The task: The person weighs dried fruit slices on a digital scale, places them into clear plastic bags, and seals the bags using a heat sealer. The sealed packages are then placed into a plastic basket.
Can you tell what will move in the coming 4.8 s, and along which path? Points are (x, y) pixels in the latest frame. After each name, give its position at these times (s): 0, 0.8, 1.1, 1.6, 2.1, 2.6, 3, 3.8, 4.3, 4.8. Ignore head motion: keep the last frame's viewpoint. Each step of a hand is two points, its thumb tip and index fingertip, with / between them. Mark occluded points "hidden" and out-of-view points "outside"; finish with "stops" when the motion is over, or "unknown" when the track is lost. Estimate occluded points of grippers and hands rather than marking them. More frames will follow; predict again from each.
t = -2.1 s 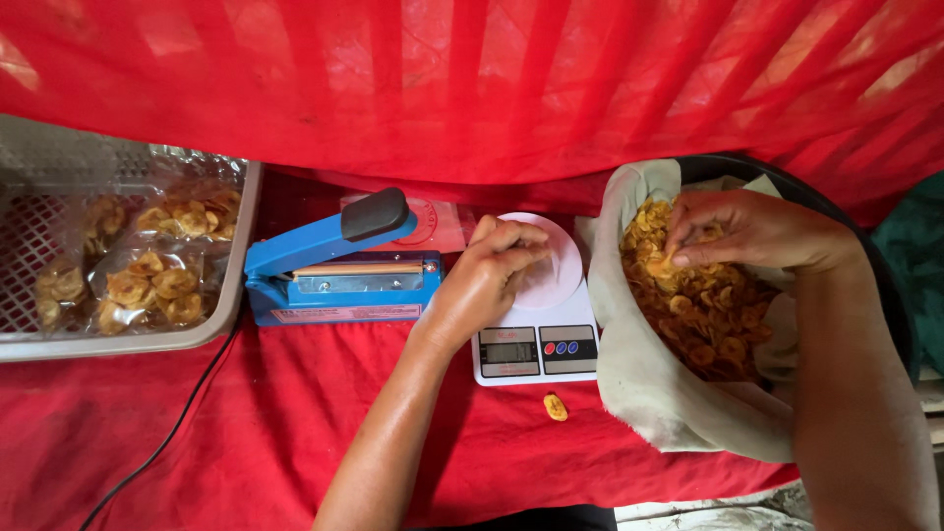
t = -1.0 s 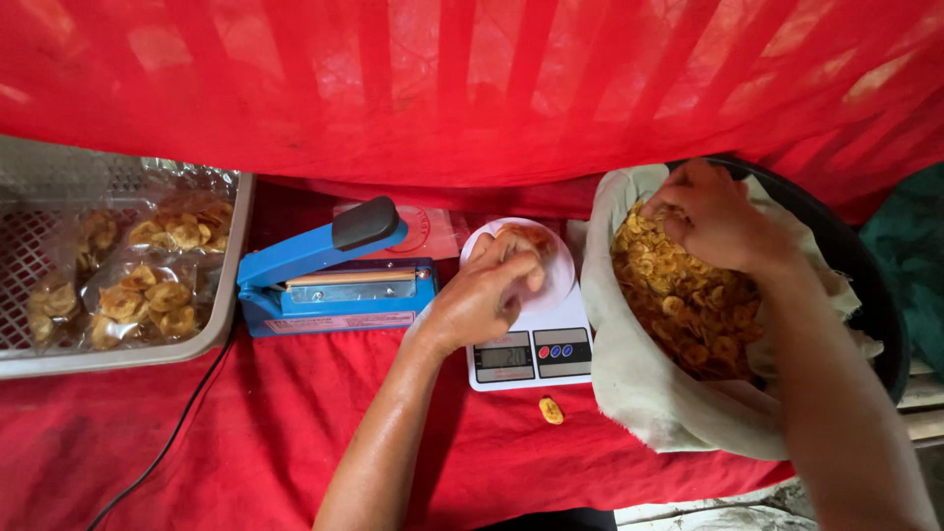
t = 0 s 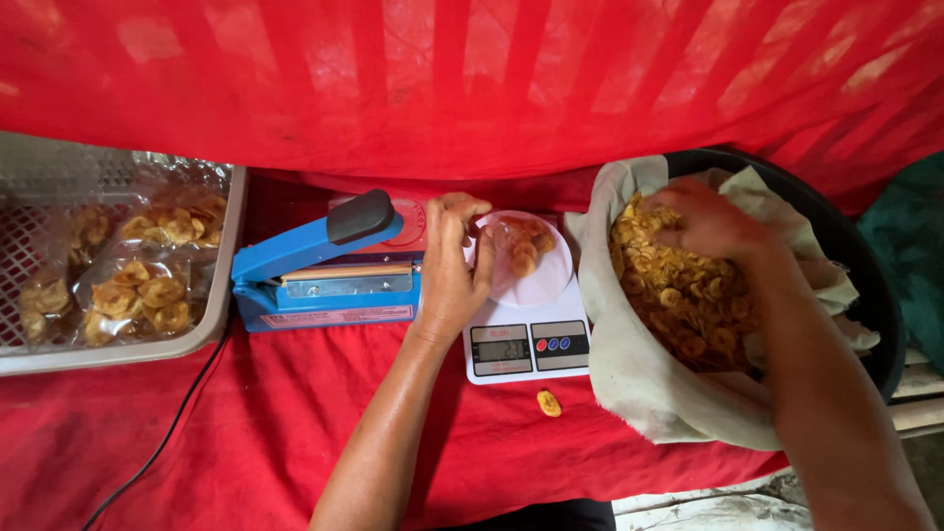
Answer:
right hand: (653, 242)/(643, 209) (634, 282)/(624, 250) (675, 233)/(672, 219) (665, 234)/(665, 225) (639, 247)/(641, 229) (651, 227)/(655, 218) (534, 317)/(520, 298) (633, 187)/(619, 162) (619, 205)/(623, 194) (650, 193)/(657, 191)

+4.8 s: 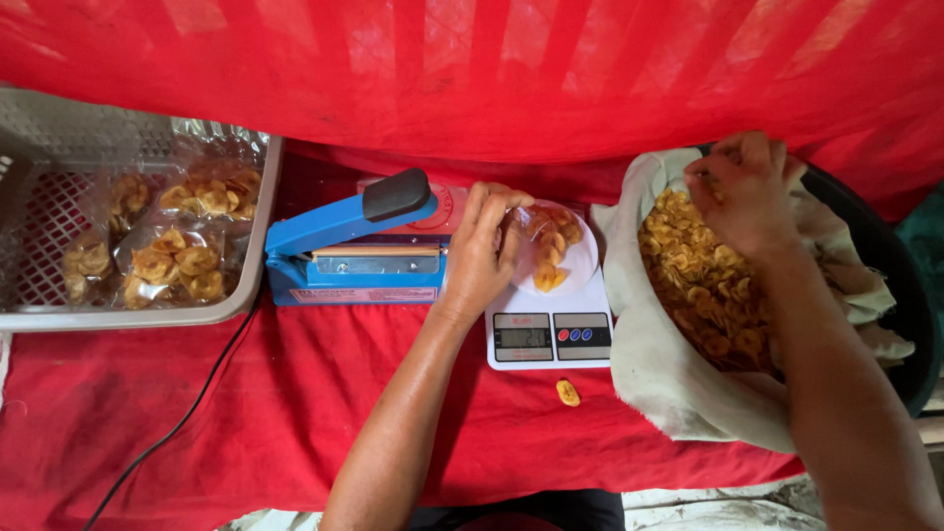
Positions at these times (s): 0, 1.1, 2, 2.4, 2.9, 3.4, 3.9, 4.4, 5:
right hand: (689, 183)/(697, 182) (717, 242)/(725, 233) (675, 236)/(676, 209) (669, 235)/(665, 230) (615, 303)/(615, 294) (590, 280)/(579, 267) (637, 196)/(636, 184) (633, 203)/(632, 197) (636, 202)/(633, 188)

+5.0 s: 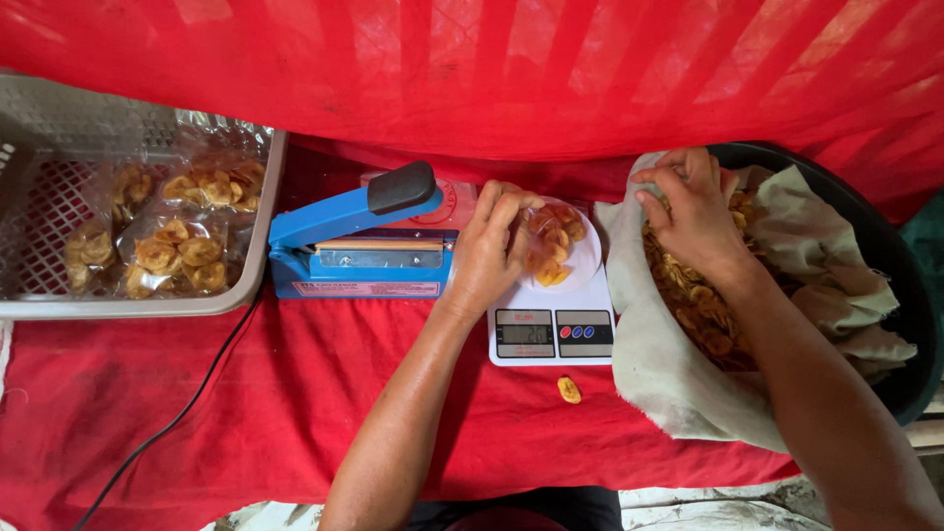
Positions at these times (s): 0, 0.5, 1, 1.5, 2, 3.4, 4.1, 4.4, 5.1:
right hand: (640, 199)/(637, 185) (621, 224)/(624, 212) (677, 271)/(671, 226) (704, 236)/(704, 223) (714, 242)/(713, 238) (684, 278)/(678, 253) (683, 266)/(677, 244) (691, 260)/(685, 246) (694, 233)/(693, 219)

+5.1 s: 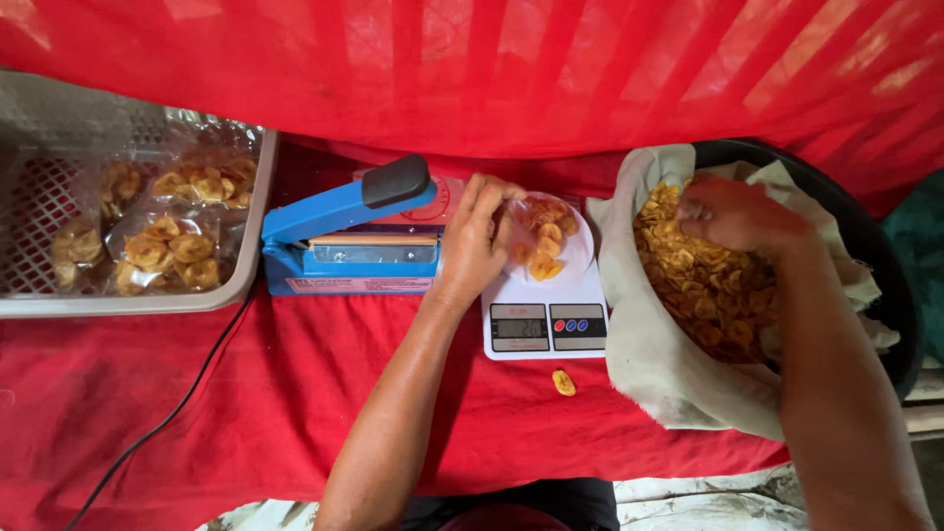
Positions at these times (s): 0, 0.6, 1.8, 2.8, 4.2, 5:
clear plastic bag of banana chips: (540, 237) (542, 237) (550, 182) (568, 207) (543, 217) (555, 203)
left hand: (504, 214)/(520, 193) (509, 211)/(522, 189) (532, 213)/(538, 180) (568, 257)/(565, 213) (514, 202)/(509, 202) (557, 242)/(551, 216)
right hand: (684, 227)/(684, 213) (618, 284)/(604, 272) (630, 120)/(604, 121) (606, 192)/(607, 176) (586, 203)/(572, 196) (603, 185)/(595, 184)

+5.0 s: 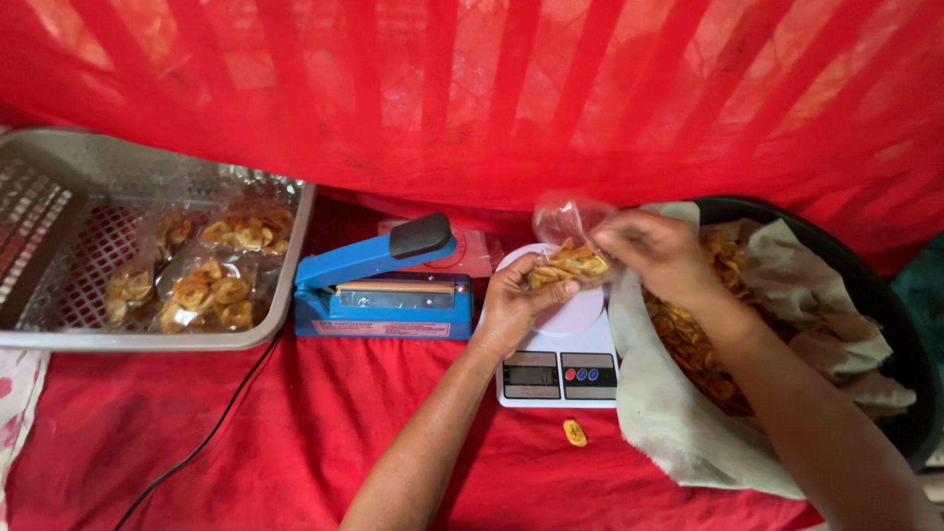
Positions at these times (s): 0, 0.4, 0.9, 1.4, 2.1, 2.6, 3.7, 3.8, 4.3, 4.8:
clear plastic bag of banana chips: (571, 251) (575, 268) (566, 275) (563, 278) (569, 281) (582, 291) (497, 272) (474, 269) (403, 286) (394, 295)
left hand: (573, 286)/(568, 262) (579, 282)/(577, 260) (542, 255)/(546, 261) (544, 258)/(547, 257) (548, 266)/(551, 251) (566, 258)/(570, 254) (473, 309)/(459, 287) (468, 310)/(462, 289) (420, 324)/(388, 301) (413, 323)/(372, 307)
right hand: (616, 235)/(608, 234) (606, 237)/(596, 238) (604, 247)/(595, 244) (603, 246)/(589, 244) (613, 242)/(601, 244) (600, 239)/(553, 273) (485, 247)/(476, 230) (463, 246)/(452, 226) (363, 237)/(368, 228) (352, 226)/(362, 232)

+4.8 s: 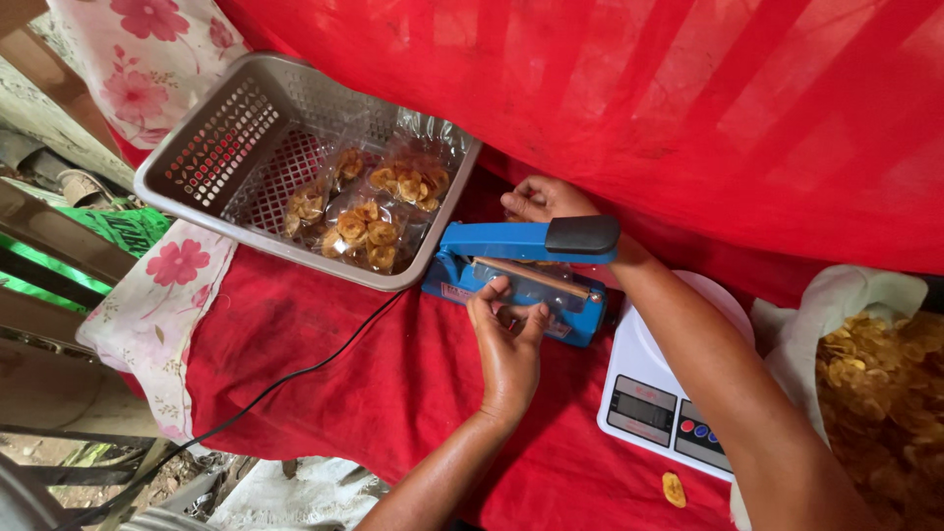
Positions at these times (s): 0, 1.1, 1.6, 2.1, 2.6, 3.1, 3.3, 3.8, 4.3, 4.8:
right hand: (506, 200)/(512, 207) (523, 182)/(526, 193) (496, 217)/(480, 194) (523, 255)/(503, 234) (533, 260)/(510, 241) stops

